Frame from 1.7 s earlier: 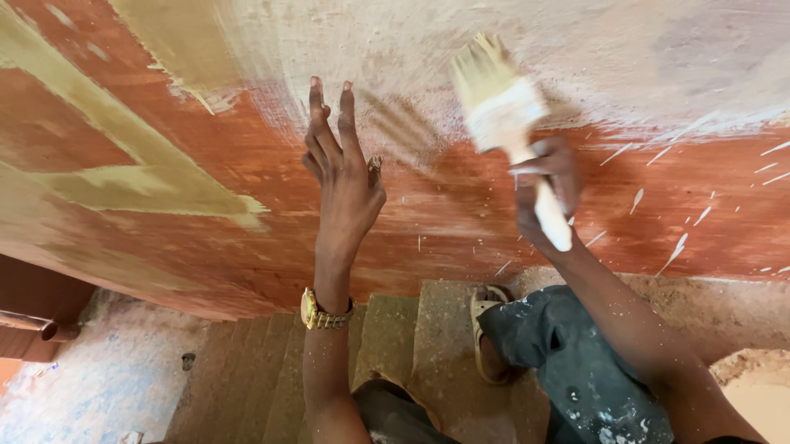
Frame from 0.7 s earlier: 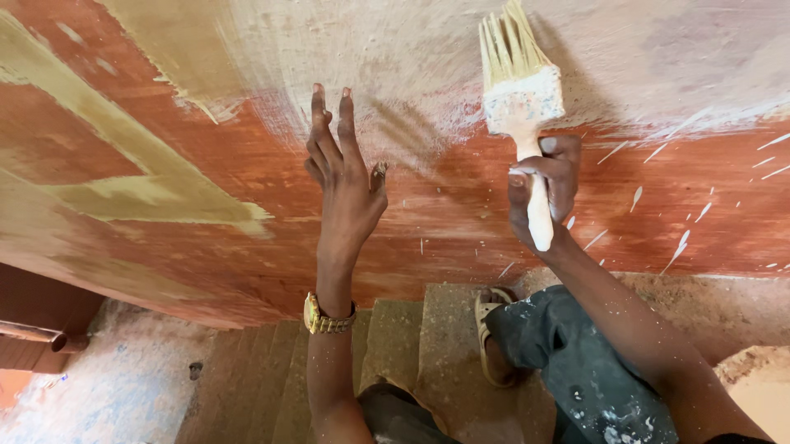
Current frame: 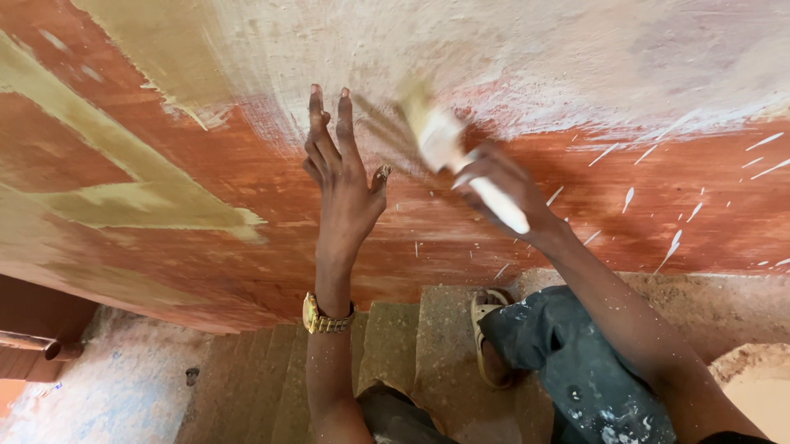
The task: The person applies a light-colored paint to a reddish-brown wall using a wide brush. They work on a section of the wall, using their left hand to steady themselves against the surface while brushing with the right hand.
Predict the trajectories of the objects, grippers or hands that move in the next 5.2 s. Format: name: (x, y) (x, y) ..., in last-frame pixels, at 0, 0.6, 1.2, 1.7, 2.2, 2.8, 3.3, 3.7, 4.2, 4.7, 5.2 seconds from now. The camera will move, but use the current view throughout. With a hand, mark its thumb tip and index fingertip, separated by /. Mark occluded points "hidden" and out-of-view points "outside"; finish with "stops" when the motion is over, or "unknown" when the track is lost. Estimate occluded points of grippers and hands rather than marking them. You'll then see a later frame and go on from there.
wide paintbrush with white handle: (451, 152) (439, 172) (441, 160) (430, 169) (419, 181) (451, 190) (442, 200) (530, 134) (566, 122) (579, 125) (571, 123)
left hand: (381, 168)/(343, 95) (377, 169)/(342, 98) (354, 172)/(347, 101) (345, 175)/(340, 99) (348, 171)/(342, 98) (364, 171)/(350, 102) (368, 168)/(350, 101) (370, 171)/(351, 101) (372, 170)/(350, 102) stops
right hand: (467, 196)/(466, 184) (457, 200)/(455, 191) (448, 189)/(450, 180) (442, 204)/(439, 193) (438, 213)/(437, 202) (463, 199)/(464, 200) (460, 218)/(460, 213) (505, 184)/(507, 178) (531, 169)/(538, 162) (553, 174)/(552, 166) (549, 171)/(550, 168)

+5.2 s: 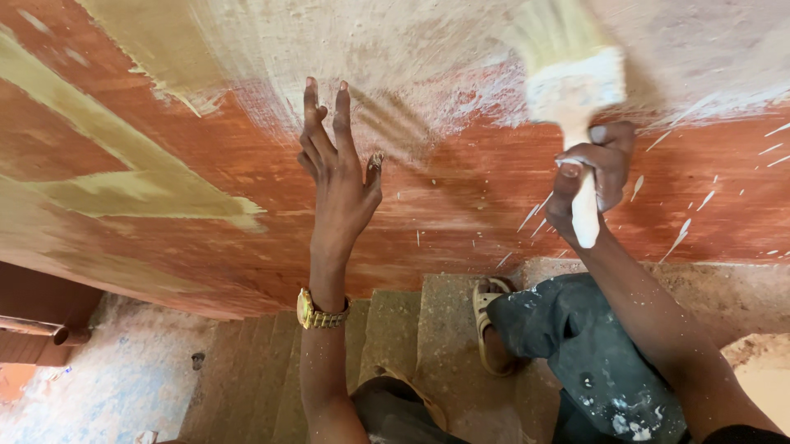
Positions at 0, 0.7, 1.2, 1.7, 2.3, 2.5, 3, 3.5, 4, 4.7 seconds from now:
wide paintbrush with white handle: (574, 106) (493, 136) (505, 114) (508, 95) (467, 109) (437, 159) (437, 164) (425, 144) (434, 149) (475, 118)
left hand: (373, 158)/(342, 91) (377, 156)/(340, 92) (381, 158)/(337, 86) (378, 163)/(338, 87) (382, 160)/(326, 86) stops
right hand: (551, 158)/(551, 155) (493, 172)/(495, 168) (492, 165)/(496, 154) (493, 147)/(497, 138) (466, 167)/(468, 154) (452, 185)/(449, 172) (454, 184)/(450, 170) (440, 178)/(438, 170) (450, 173)/(451, 165) (481, 153)/(481, 147)

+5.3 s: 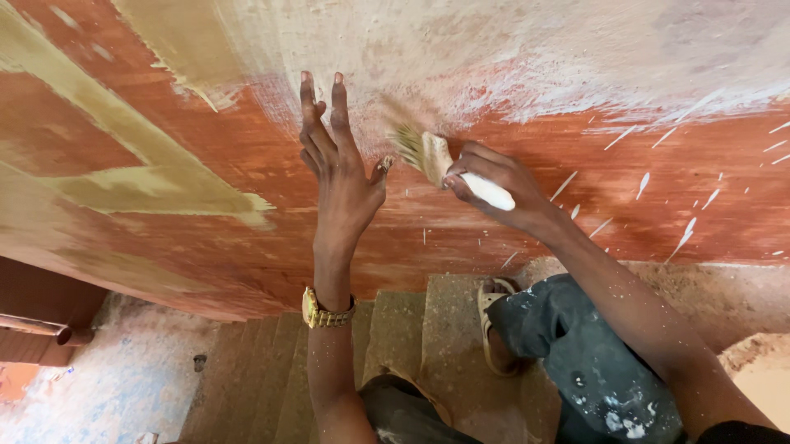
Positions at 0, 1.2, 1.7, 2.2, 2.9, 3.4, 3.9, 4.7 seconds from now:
wide paintbrush with white handle: (443, 164) (452, 101) (431, 115) (424, 149) (539, 74) (472, 109) (456, 151) (487, 154)
left hand: (381, 160)/(336, 84) (380, 161)/(337, 87) (374, 158)/(330, 86) (356, 161)/(335, 82) (379, 155)/(352, 87) (386, 158)/(360, 88) (400, 161)/(363, 87) (408, 164)/(375, 86)
right hand: (452, 186)/(453, 176) (455, 147)/(459, 137) (448, 164)/(446, 148) (446, 168)/(445, 155) (529, 129)/(533, 118) (498, 145)/(500, 132) (480, 167)/(480, 161) (516, 152)/(514, 151)

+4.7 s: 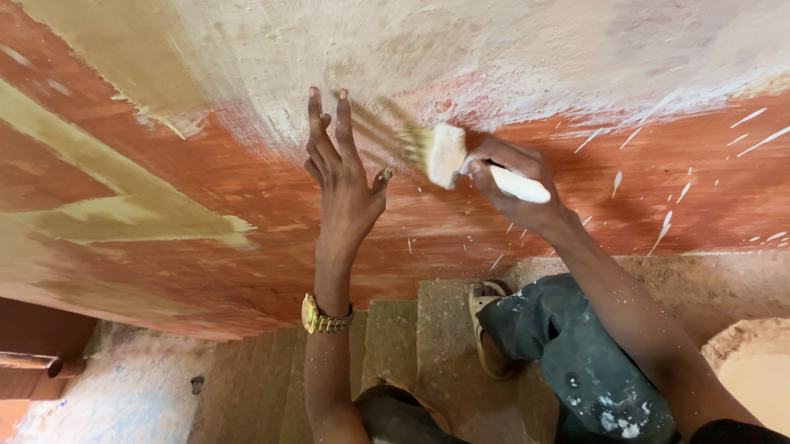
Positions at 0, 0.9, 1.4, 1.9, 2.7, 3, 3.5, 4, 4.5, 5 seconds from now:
wide paintbrush with white handle: (456, 159) (430, 157) (458, 112) (446, 123) (428, 148) (439, 126) (419, 156) (425, 148) (423, 159) (450, 130)
left hand: (384, 173)/(342, 100) (368, 173)/(323, 101) (356, 168)/(314, 101) (358, 169)/(317, 102) (361, 170)/(316, 100) (362, 170)/(314, 100) (362, 171)/(320, 100) (365, 174)/(325, 103) stops
right hand: (483, 156)/(482, 155) (449, 179)/(450, 168) (440, 177)/(443, 162) (433, 173)/(434, 163) (433, 176)/(436, 169) (439, 162)/(438, 162) (432, 174)/(435, 169) (438, 172)/(440, 175) (440, 174)/(440, 175) (450, 164)/(451, 162)

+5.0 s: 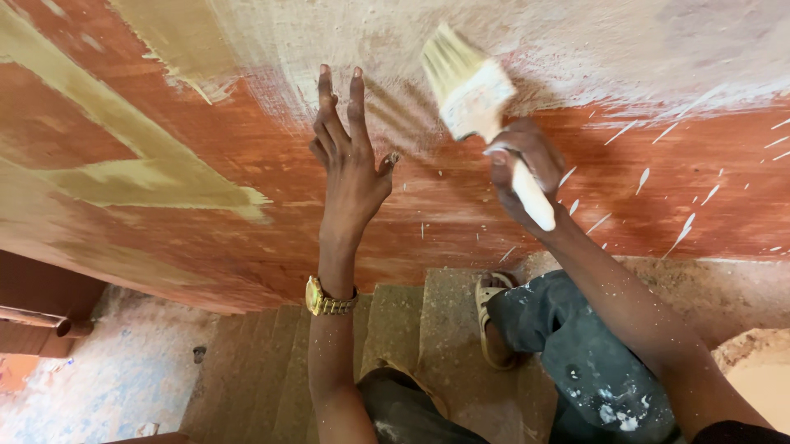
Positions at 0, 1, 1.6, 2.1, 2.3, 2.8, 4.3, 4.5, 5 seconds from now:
wide paintbrush with white handle: (483, 116) (465, 129) (444, 121) (413, 157) (469, 80) (436, 118) (435, 85) (402, 154) (428, 132)
left hand: (386, 156)/(355, 80) (385, 157)/(355, 81) (379, 154)/(344, 83) (376, 152)/(338, 82) (376, 152)/(338, 81) (379, 154)/(336, 82) (373, 160)/(329, 84) stops
right hand: (479, 152)/(481, 150) (480, 159)/(481, 154) (447, 163)/(447, 151) (432, 171)/(426, 158) (458, 139)/(455, 125) (444, 158)/(444, 142) (414, 159)/(413, 150) (416, 169)/(414, 157) (451, 152)/(447, 141)

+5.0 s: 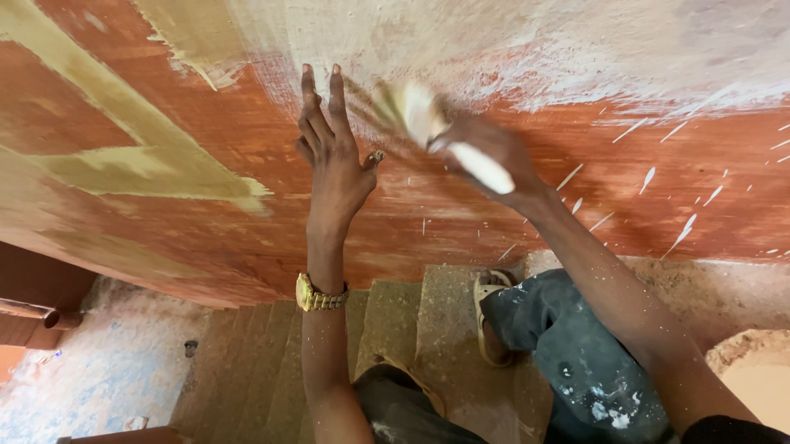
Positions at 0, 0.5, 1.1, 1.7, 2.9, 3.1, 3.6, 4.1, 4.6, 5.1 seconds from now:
wide paintbrush with white handle: (431, 127) (514, 68) (479, 114) (508, 87) (491, 120) (521, 112) (544, 105) (481, 138) (463, 161) (515, 124)
left hand: (372, 154)/(335, 76) (377, 152)/(341, 76) (379, 154)/(347, 76) (387, 156)/(359, 74) (399, 161)/(375, 82) (399, 163)/(377, 83) (399, 156)/(368, 76) (399, 158)/(370, 77) stops
right hand: (453, 148)/(450, 136) (489, 128)/(493, 121) (502, 136)/(503, 136) (514, 139)/(519, 132) (501, 155)/(499, 151) (516, 153)/(512, 153) (524, 154)/(519, 151) (497, 166)/(496, 167) (485, 179)/(485, 176) (510, 167)/(509, 165)

